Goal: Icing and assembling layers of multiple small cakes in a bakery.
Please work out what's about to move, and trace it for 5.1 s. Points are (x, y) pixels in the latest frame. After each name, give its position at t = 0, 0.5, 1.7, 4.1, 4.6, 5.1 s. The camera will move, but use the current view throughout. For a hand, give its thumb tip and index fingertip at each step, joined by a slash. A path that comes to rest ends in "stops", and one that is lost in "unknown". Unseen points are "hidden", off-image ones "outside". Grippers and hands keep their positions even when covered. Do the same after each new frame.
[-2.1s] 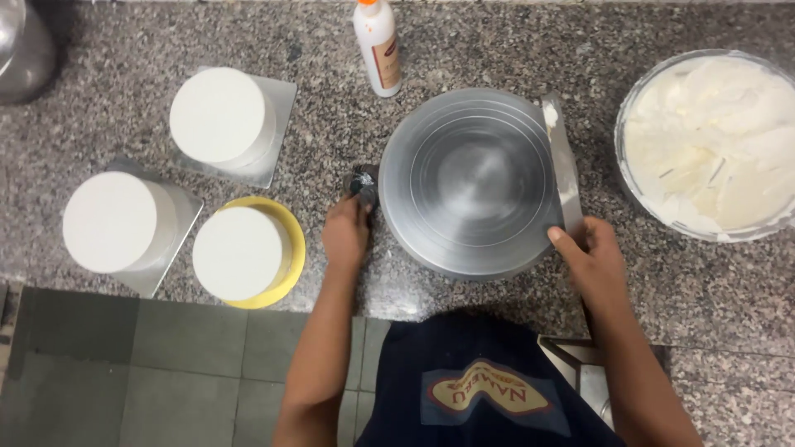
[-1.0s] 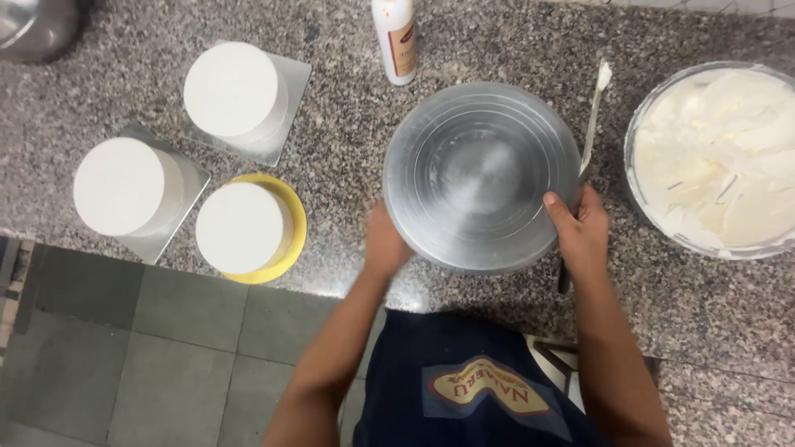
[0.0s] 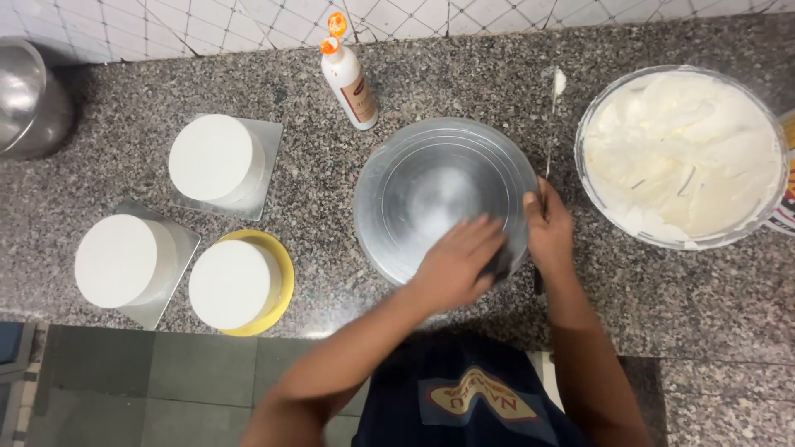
long metal palette knife with black handle: (548, 176) (549, 174) (538, 172) outside outside outside
small dark wiping cloth: (494, 258) (494, 277) (447, 165) hidden (436, 267) (487, 282)
left hand: (488, 277)/(499, 236) (484, 296)/(499, 249) (445, 182)/(443, 147) unknown
right hand: (530, 195)/(535, 178) (533, 193)/(538, 174) (521, 191)/(527, 178) outside outside outside

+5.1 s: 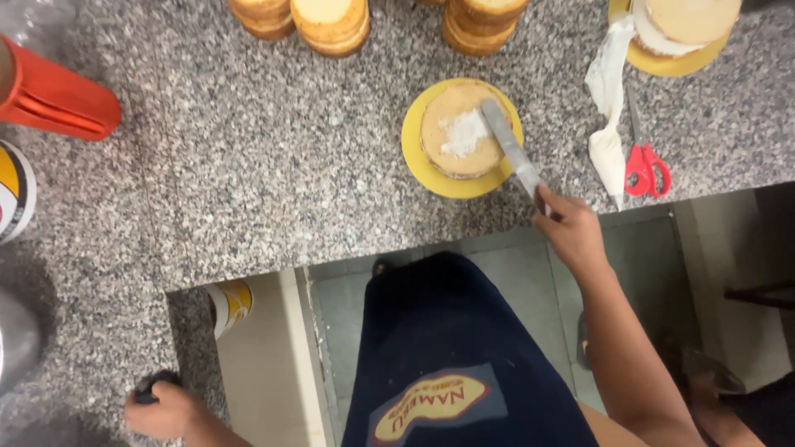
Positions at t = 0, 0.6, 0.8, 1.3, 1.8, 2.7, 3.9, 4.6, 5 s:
long metal palette knife with black handle: (534, 186) (517, 178) (514, 183) (517, 206) (510, 223) (463, 253) (342, 284) (376, 265) (346, 290)
small dark wiping cloth: (158, 386) (156, 393) (153, 397) (149, 398) (149, 401) (178, 409) (123, 249) (188, 97) (250, 140)
left hand: (157, 389)/(134, 393) (162, 391)/(140, 398) (161, 396)/(137, 400) (158, 399)/(130, 404) (156, 403)/(130, 408) (162, 419)/(153, 394) (187, 248)/(119, 242) (209, 101)/(173, 84) (267, 148)/(253, 120)
right hand: (536, 220)/(543, 188) (530, 216)/(527, 186) (527, 213)/(522, 184) (524, 243)/(528, 208) (522, 252)/(508, 224) (479, 282)/(467, 246) (365, 299)/(366, 300) (368, 276)/(365, 280) (334, 298)/(336, 293)

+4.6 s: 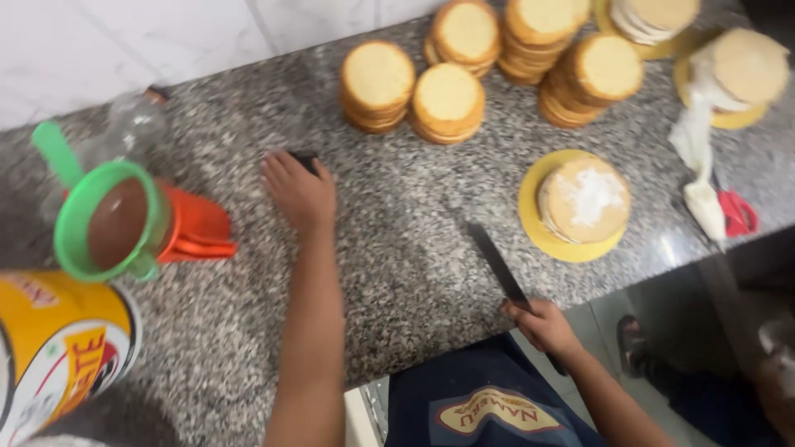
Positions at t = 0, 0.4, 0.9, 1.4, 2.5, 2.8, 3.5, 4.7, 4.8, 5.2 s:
long metal palette knife with black handle: (515, 296) (508, 330) (622, 301) (695, 193) (693, 171) (691, 170) (694, 167) (680, 237) (687, 218) (642, 247)
small dark wiping cloth: (302, 163) (385, 197) (399, 262) (419, 258) stops
layered sponge cake with a smear of cream on top: (585, 200) (585, 200) (585, 200) (585, 200) (585, 200) (585, 200) (585, 200) (592, 176) (578, 193) (498, 261)
round yellow cake board: (573, 206) (573, 206) (573, 206) (573, 206) (573, 206) (573, 206) (573, 206) (584, 189) (572, 205) (493, 264)
left hand: (315, 162)/(275, 151) (391, 201)/(373, 174) (418, 261)/(391, 247) (605, 355)/(585, 320) (705, 222)/(699, 227) (677, 222)/(687, 232) (729, 209)/(722, 220) (554, 230)/(552, 216) (545, 252)/(542, 234) (507, 316)/(491, 294)
right hand: (513, 309)/(505, 313) (503, 341)/(495, 335) (636, 325)/(617, 334) (683, 214)/(662, 223) (682, 196)/(668, 207) (683, 196)/(671, 208) (699, 178)/(675, 193) (682, 235)/(677, 244) (700, 236)/(688, 245) (666, 254)/(675, 263)

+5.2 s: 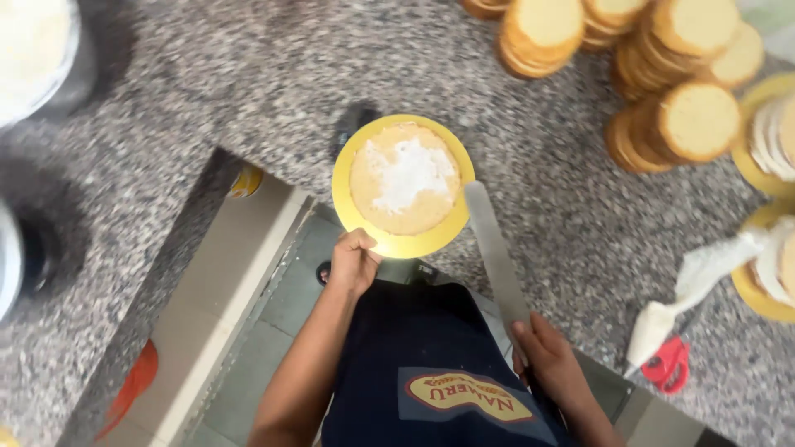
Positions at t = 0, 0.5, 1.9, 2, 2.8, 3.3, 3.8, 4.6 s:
long metal palette knife with black handle: (511, 304) (364, 251) (5, 220) (5, 220) outside outside outside outside
round metal cake turntable: (9, 258) (9, 258) (9, 258) (9, 258) outside outside outside outside
layered sponge cake with a smear of cream on top: (405, 179) (254, 174) outside outside outside outside outside outside
round yellow cake board: (402, 187) (224, 194) outside outside outside stops
left hand: (372, 239)/(382, 218) (261, 252)/(264, 231) (34, 377)/(27, 371) (13, 370)/(17, 362) outside outside outside outside
right hand: (518, 324)/(518, 342) (368, 259)/(379, 269) (2, 219)/(31, 227) outside/(31, 226) outside outside outside outside

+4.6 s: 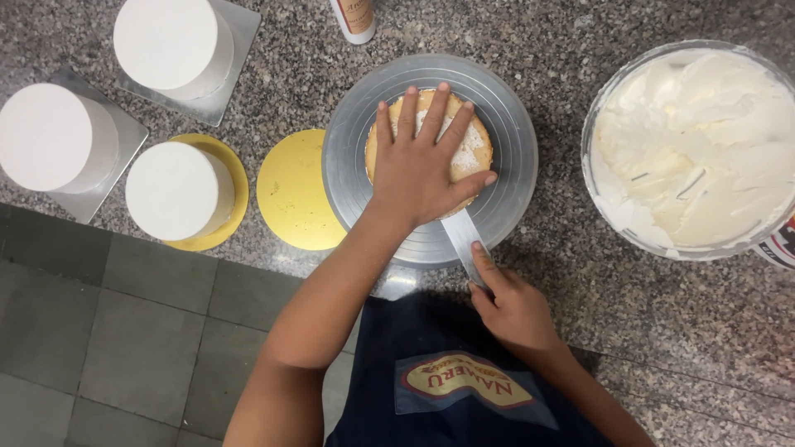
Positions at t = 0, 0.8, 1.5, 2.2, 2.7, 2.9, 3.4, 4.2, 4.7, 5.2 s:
long metal palette knife with black handle: (471, 252) (562, 340) (534, 197) (464, 250) (446, 257) (513, 191) (467, 233) (478, 218) (452, 237) (445, 289)
left hand: (492, 178)/(466, 105) (419, 160)/(428, 93) (320, 157)/(459, 148) (310, 157)/(431, 131) (307, 157)/(417, 123) (323, 172)/(441, 145) (316, 182)/(439, 145) (356, 293)/(412, 145) (392, 288)/(441, 161) (405, 319)/(383, 136)
right hand: (472, 291)/(474, 241) (585, 389)/(579, 371) (556, 227)/(564, 208) (490, 274)/(493, 256) (479, 286)/(477, 259) (524, 223)/(522, 192) (482, 259)/(489, 228) (492, 252)/(477, 229) (469, 268)/(470, 236) (474, 318)/(446, 307)

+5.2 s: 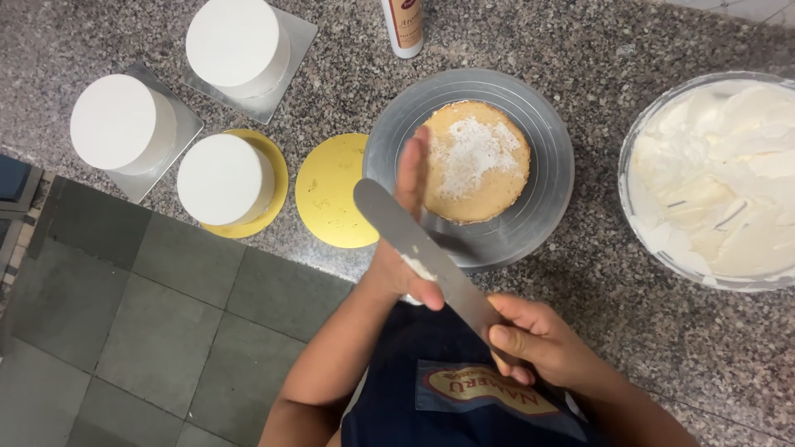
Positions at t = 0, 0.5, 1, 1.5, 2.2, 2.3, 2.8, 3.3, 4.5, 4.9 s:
long metal palette knife with black handle: (466, 298) (541, 203) (533, 209) (508, 250) (505, 271) (525, 264) (532, 269) (531, 269) (512, 294) (512, 288)
round metal cake turntable: (468, 168) (469, 170) (460, 175) (458, 180) (470, 179) (466, 184) (457, 176) (456, 174) (471, 184) (473, 178)
layered sponge cake with a smear of cream on top: (472, 161) (472, 161) (472, 161) (472, 161) (472, 161) (472, 161) (472, 161) (472, 161) (588, 174) (589, 165)
left hand: (426, 316)/(414, 147) (374, 197)/(355, 177) (403, 260)/(405, 249) (393, 264)/(399, 242) (376, 239)/(387, 236) (364, 225)/(379, 222) (425, 301)/(425, 282) (435, 315)/(435, 282) (370, 240)/(375, 234) (372, 237)/(376, 230)
right hand: (494, 328)/(466, 317) (565, 235)/(554, 205) (554, 245)/(544, 218) (525, 283)/(511, 251) (519, 313)/(513, 275) (536, 310)/(529, 266) (546, 333)/(546, 281) (543, 335)/(543, 281) (514, 287)/(498, 300) (514, 281)/(496, 292)

